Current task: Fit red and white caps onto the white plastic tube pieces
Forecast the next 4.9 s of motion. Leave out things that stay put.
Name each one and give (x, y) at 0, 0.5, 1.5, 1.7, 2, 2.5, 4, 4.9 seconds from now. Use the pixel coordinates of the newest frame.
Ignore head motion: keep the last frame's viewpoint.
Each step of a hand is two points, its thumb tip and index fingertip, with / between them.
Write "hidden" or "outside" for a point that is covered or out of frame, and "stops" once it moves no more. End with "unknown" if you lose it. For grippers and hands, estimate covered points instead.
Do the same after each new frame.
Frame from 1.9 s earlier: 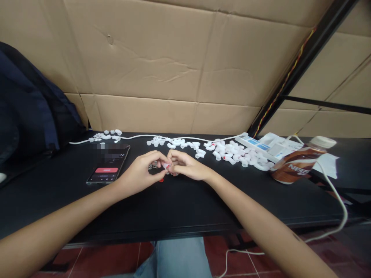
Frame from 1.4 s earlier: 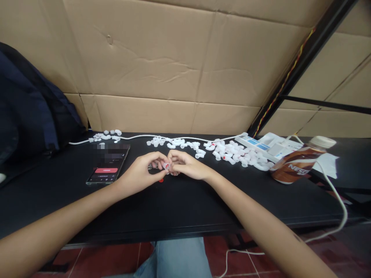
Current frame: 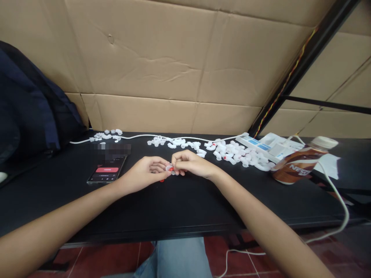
translucent white plastic cap: (170, 168) (171, 171) (170, 170) (170, 179) stops
left hand: (172, 174)/(173, 169) (172, 175)/(173, 171) (170, 175)/(173, 170) (169, 183)/(173, 179) (167, 178)/(172, 173) (164, 174)/(165, 174) (170, 184)/(175, 186) (169, 186)/(174, 182)
right hand: (174, 167)/(176, 171) (186, 179)/(189, 179) (175, 168)/(173, 173) (180, 157)/(177, 159) (182, 151)/(179, 154) (181, 154)/(179, 156) (180, 155)/(178, 157) (194, 147)/(194, 148)

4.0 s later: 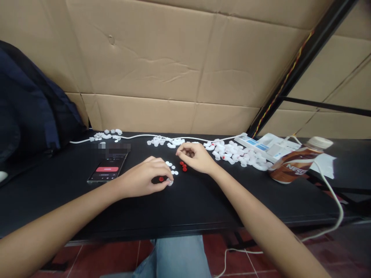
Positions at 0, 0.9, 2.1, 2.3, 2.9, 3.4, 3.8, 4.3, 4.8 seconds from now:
translucent white plastic cap: (170, 182) (169, 181) (168, 177) (166, 171) (166, 168) (166, 165) stops
white plastic tube piece: hidden (197, 149) (191, 159) (182, 158) (172, 167) (171, 165) stops
left hand: (169, 183)/(174, 185) (169, 185)/(174, 181) (167, 181)/(171, 178) (167, 175)/(170, 171) (168, 171)/(167, 168) (168, 169)/(169, 165) (166, 163)/(168, 161) (166, 163)/(164, 165) (168, 165)/(165, 166)
right hand: (180, 155)/(178, 157) (193, 147)/(193, 147) (195, 162)/(191, 159) (184, 163)/(183, 159) (171, 173)/(172, 167) (171, 168)/(176, 165) stops

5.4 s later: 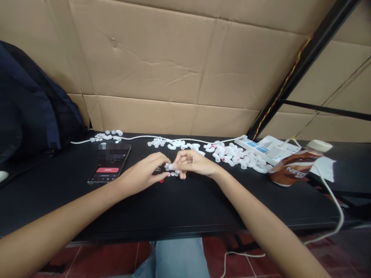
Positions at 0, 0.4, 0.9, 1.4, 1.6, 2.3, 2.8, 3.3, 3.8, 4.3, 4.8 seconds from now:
translucent white plastic cap: (171, 167) (217, 143) hidden hidden hidden hidden hidden hidden hidden hidden hidden
white plastic tube piece: (174, 167) (219, 143) (211, 145) hidden hidden hidden hidden hidden hidden hidden hidden
translucent white plastic cap: hidden hidden hidden hidden hidden (169, 144) (164, 149) (172, 188) stops
small red disc: (162, 181) (162, 181) (162, 181) (162, 181) (162, 181) (162, 181) (162, 181) (162, 181) (162, 179) (165, 178) (170, 189)
left hand: (169, 174)/(171, 166) (166, 172)/(166, 170) (158, 167)/(161, 168) (158, 168)/(160, 170) (157, 169)/(159, 169) (158, 168)/(159, 169) (156, 169)/(159, 169) (157, 174)/(161, 174) (161, 181)/(162, 181) (164, 181)/(167, 180) (168, 185)/(171, 186)
right hand: (175, 167)/(177, 165) (217, 143)/(219, 140) (208, 143)/(211, 145) (184, 152)/(179, 147) (178, 151)/(173, 147) (166, 146)/(165, 145) (165, 154)/(164, 150) (177, 195)/(171, 187) (177, 158)/(176, 159) (178, 154)/(178, 156) (179, 153)/(178, 155)

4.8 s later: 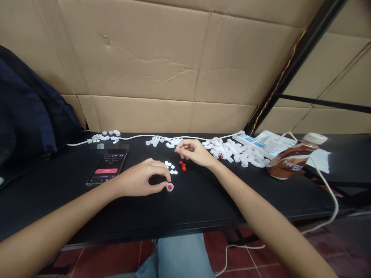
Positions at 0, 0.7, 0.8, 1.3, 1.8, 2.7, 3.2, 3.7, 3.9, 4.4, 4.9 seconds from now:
translucent white plastic cap: (170, 187) (170, 187) (170, 187) (170, 187) (170, 188) (169, 178) stops
small red disc: (170, 188) (170, 188) (170, 188) (170, 187) (170, 187) (169, 178) (169, 179) hidden hidden hidden hidden
small white disc: hidden (168, 179) (170, 184) (171, 187) (171, 188) (169, 179) stops
left hand: (167, 183)/(171, 184) (167, 182)/(167, 181) (169, 185)/(171, 185) (169, 190)/(171, 192) (169, 195)/(170, 189) (163, 177)/(172, 180) (170, 182)/(171, 179) stops
right hand: (177, 151)/(177, 153) (177, 151)/(177, 153) (178, 152)/(177, 153) (177, 152)/(177, 153) (178, 152)/(177, 154) (175, 154)/(176, 157) (175, 169)/(172, 172) (174, 176)/(168, 179) (175, 177)/(169, 181) (179, 174)/(172, 179) (176, 176)/(168, 178)

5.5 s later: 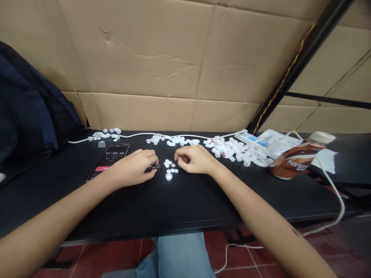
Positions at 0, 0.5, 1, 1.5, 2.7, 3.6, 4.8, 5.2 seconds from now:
translucent white plastic cap: (169, 177) (169, 177) (169, 177) (169, 177) (168, 176) (164, 163) stops
white plastic tube piece: hidden hidden hidden (195, 144) (191, 149) (169, 161) stops
left hand: (158, 171)/(160, 169) (161, 173)/(162, 174) (167, 178)/(173, 179) (168, 181)/(172, 178) (167, 179)/(170, 175) (165, 168)/(167, 164) stops
right hand: (183, 161)/(178, 163) (190, 151)/(186, 152) (193, 148)/(189, 149) (195, 146)/(193, 146) (192, 154)/(190, 149) (170, 166)/(167, 161) (171, 168)/(172, 164) (170, 170)/(171, 165)

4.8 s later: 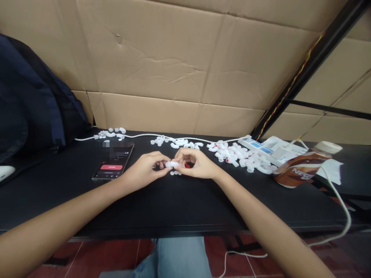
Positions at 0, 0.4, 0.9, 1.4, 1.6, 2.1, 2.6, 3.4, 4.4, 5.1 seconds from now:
translucent white plastic cap: (168, 164) (168, 166) (168, 165) (168, 167) (167, 166) (169, 167) (172, 162) (171, 161) (170, 162) (177, 156)
white plastic tube piece: (174, 164) (173, 166) (175, 165) (174, 167) (174, 165) (174, 167) (176, 163) (175, 162) (175, 163) (181, 156)
left hand: (170, 168)/(173, 165) (168, 168)/(170, 166) (169, 169)/(172, 165) (168, 170)/(173, 166) (168, 170)/(171, 166) (170, 170)/(171, 168) (169, 163)/(174, 162) (169, 162)/(168, 164) (170, 165)/(170, 164) (170, 168)/(172, 157)
right hand: (176, 170)/(176, 166) (174, 172)/(176, 167) (175, 170)/(176, 165) (174, 173)/(176, 168) (174, 173)/(176, 167) (175, 172)/(176, 168) (175, 163)/(177, 162) (176, 164)/(178, 161) (175, 165)/(176, 163) (181, 156)/(185, 156)

